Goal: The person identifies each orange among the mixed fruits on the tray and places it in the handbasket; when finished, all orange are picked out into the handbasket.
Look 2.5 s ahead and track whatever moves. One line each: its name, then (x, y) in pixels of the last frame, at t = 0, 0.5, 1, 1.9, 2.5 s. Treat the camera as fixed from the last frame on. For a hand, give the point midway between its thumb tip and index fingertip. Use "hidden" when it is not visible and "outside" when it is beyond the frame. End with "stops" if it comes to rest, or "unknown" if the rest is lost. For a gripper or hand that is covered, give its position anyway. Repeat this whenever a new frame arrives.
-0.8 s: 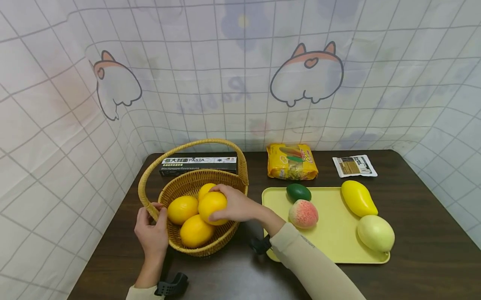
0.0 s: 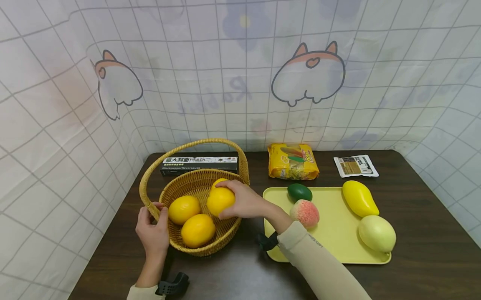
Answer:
orange: (221, 202) (221, 205) (221, 209) (222, 213) (223, 214)
right hand: (218, 198) (219, 203) (218, 207) (217, 204) (240, 220)

